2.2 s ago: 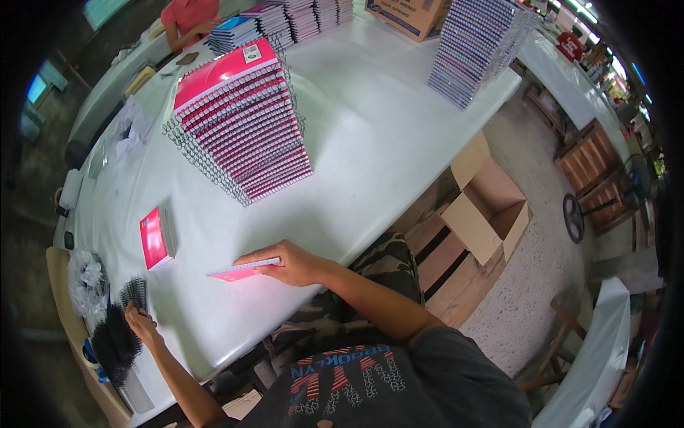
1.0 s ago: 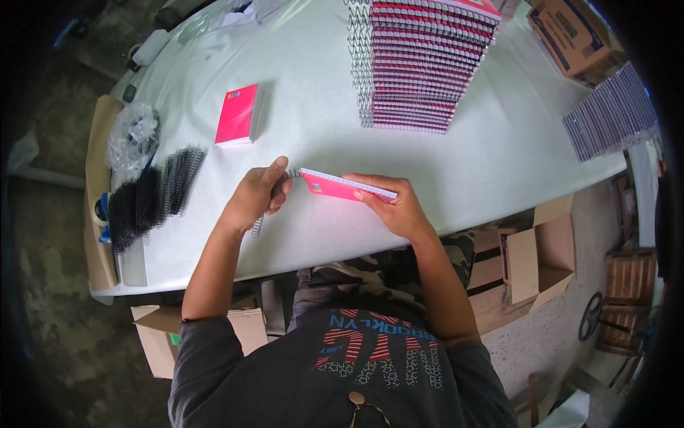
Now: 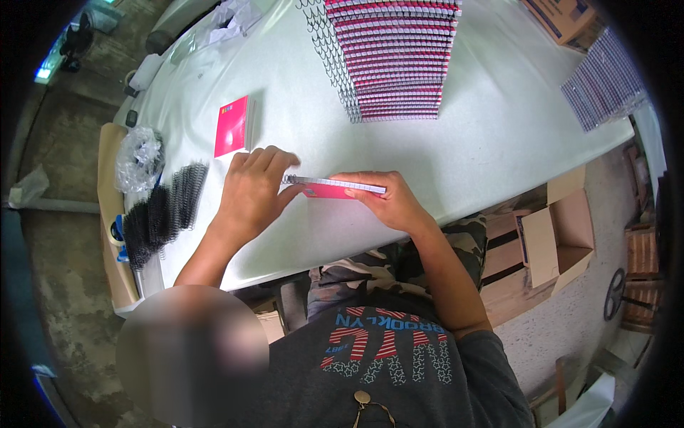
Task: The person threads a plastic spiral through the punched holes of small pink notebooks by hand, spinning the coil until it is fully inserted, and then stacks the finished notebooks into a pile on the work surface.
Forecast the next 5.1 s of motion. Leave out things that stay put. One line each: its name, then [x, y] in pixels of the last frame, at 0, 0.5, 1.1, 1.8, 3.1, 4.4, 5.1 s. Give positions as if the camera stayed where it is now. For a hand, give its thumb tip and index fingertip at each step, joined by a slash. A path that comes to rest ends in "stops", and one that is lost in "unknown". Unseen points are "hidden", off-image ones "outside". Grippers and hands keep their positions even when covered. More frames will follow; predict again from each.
small pink notebook: [337, 188] [337, 192] [338, 191] [334, 249] [371, 221] [385, 189] [384, 187]
black spiral coil: [284, 180] [291, 184] [295, 182] hidden [388, 177] [408, 174] [406, 170]
left hand: [295, 187]/[295, 166] [299, 192]/[291, 175] [320, 190]/[294, 141] [359, 272]/[326, 228] [374, 264]/[366, 192] [367, 160]/[375, 150] [368, 154]/[375, 142]
right hand: [349, 193]/[335, 178] [348, 196]/[333, 180] [350, 194]/[335, 180] [341, 261]/[322, 239] [349, 253]/[367, 188] [375, 165]/[386, 153] [379, 157]/[386, 146]

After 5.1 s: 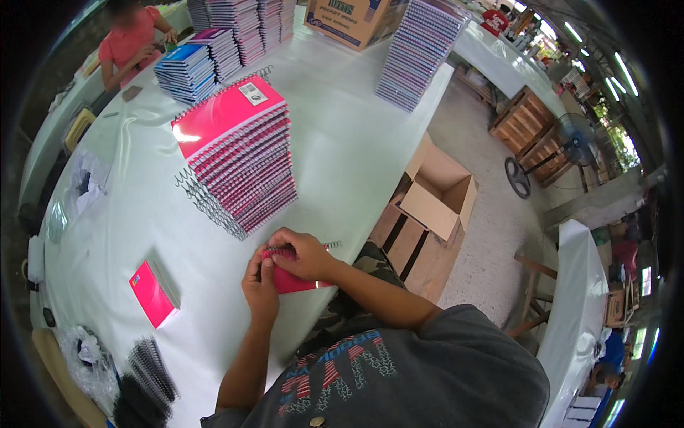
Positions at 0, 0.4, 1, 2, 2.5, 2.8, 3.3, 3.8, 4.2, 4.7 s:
small pink notebook: [294, 273] [310, 280] [301, 285] [311, 300] [317, 299] [312, 223] [224, 125] [219, 129] [222, 138] [222, 138]
black spiral coil: [300, 250] [297, 253] [301, 258] [315, 283] [317, 283] [347, 227] [226, 129] stops
left hand: [267, 257]/[265, 244] [282, 264]/[282, 259] [281, 264]/[282, 256] [298, 297]/[297, 288] [301, 301]/[296, 279] [300, 281]/[271, 224] [172, 141]/[165, 151] [169, 139]/[183, 163] [141, 171]/[144, 173] [152, 282]/[137, 268]
right hand: [277, 255]/[276, 243] [295, 258]/[292, 253] [296, 263]/[294, 255] [314, 294]/[319, 280] [320, 294]/[321, 277] [351, 177]/[348, 144] [275, 80]/[275, 80] [276, 80]/[264, 80] [295, 90]/[286, 81] [324, 312]/[313, 312]

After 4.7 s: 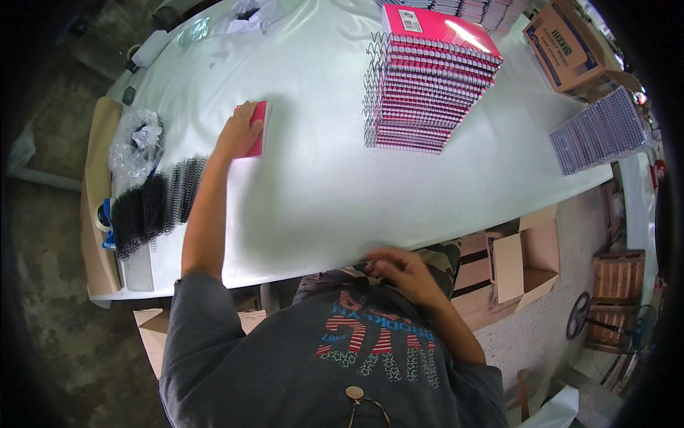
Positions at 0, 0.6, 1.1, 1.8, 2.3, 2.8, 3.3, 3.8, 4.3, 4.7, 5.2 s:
small pink notebook: [250, 129] [371, 237] [373, 201] [369, 203] [372, 202] [372, 201] [372, 200] [375, 197] [374, 202] [375, 206] [381, 208]
black spiral coil: hidden hidden hidden [194, 182] [202, 178] [204, 166] [215, 158] [319, 182] [319, 181] [329, 187] [340, 197]
black spiral coil: hidden hidden hidden hidden hidden [199, 167] [204, 175] [209, 184] stops
left hand: [256, 122]/[252, 102] [347, 240]/[341, 207] [348, 201]/[349, 187] [201, 187]/[191, 188] [202, 180]/[193, 181] [202, 176]/[190, 176] [220, 169]/[223, 164] [323, 182]/[317, 188] [328, 187]/[331, 165] [332, 193]/[335, 176] [333, 199]/[332, 186]
right hand: [383, 260]/[373, 252] [365, 257]/[355, 260] [380, 217]/[377, 192] [382, 207]/[375, 193] [383, 206]/[375, 192] [383, 208]/[375, 192] [383, 208]/[376, 192] [382, 205]/[377, 190] [380, 208]/[373, 195] [380, 210]/[372, 196] [377, 215]/[369, 200]

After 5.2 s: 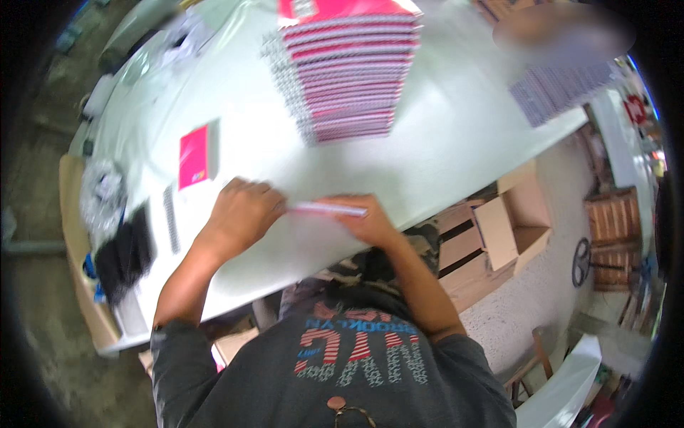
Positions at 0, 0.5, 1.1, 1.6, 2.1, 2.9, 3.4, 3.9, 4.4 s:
small pink notebook: [327, 210] [312, 210] [313, 214] [297, 240] [312, 224] [321, 249] [371, 213] [356, 216] [355, 211]
black spiral coil: [286, 208] [274, 203] [277, 207] [254, 221] [265, 203] [254, 197] [392, 190] [353, 189] [351, 179]
left hand: [280, 211]/[276, 199] [276, 210]/[278, 189] [278, 217]/[280, 201] [287, 218]/[193, 199] [295, 249]/[259, 215] [338, 280]/[308, 227] [336, 213]/[345, 202] [335, 188]/[339, 181] [336, 182]/[343, 178]
right hand: [331, 215]/[319, 202] [325, 217]/[309, 201] [321, 222]/[306, 206] [316, 246]/[298, 227] [324, 237]/[313, 218] [317, 241]/[308, 215] [345, 232]/[348, 184] [342, 199]/[347, 179] [350, 187]/[357, 172]

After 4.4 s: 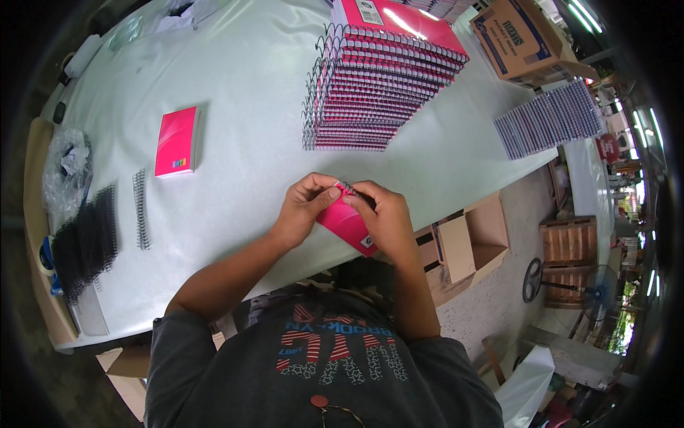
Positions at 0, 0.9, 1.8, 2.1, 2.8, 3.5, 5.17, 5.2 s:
small pink notebook: [348, 221] [348, 221] [391, 143] [443, 154] [406, 15] [399, 23] stops
black spiral coil: [348, 189] [362, 205] [403, 187] [397, 155] outside [408, 4] hidden hidden
left hand: [333, 190]/[340, 186] [336, 204]/[343, 195] [352, 202]/[353, 165] [425, 129]/[456, 51] [364, 16]/[346, 7] [338, 7]/[331, 30] [168, 159]/[171, 141] [169, 160]/[172, 144]
right hand: [349, 197]/[356, 183] [347, 210]/[356, 196] [440, 169]/[446, 158] [468, 139]/[505, 92] [456, 44]/[451, 32] [447, 48]/[451, 45] [418, 174]/[418, 165] [413, 178]/[413, 169]

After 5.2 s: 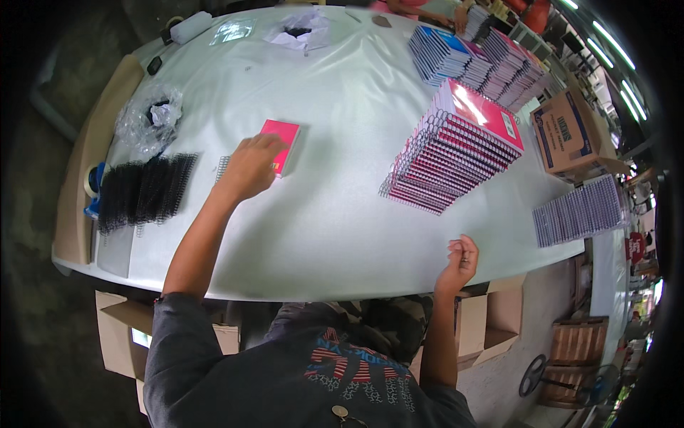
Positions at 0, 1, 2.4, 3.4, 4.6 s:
small pink notebook: [277, 146] [365, 236] [379, 231] [373, 236] [365, 239]
black spiral coil: hidden hidden [333, 211] [337, 203] [336, 195]
left hand: [272, 158]/[278, 146] [344, 233]/[351, 221] [334, 210]/[325, 214] [346, 216]/[355, 201] [347, 221]/[349, 208]
right hand: [459, 244]/[461, 236] [379, 243]/[378, 231] [385, 238]/[383, 225] [380, 243]/[378, 228] [374, 247]/[370, 230]

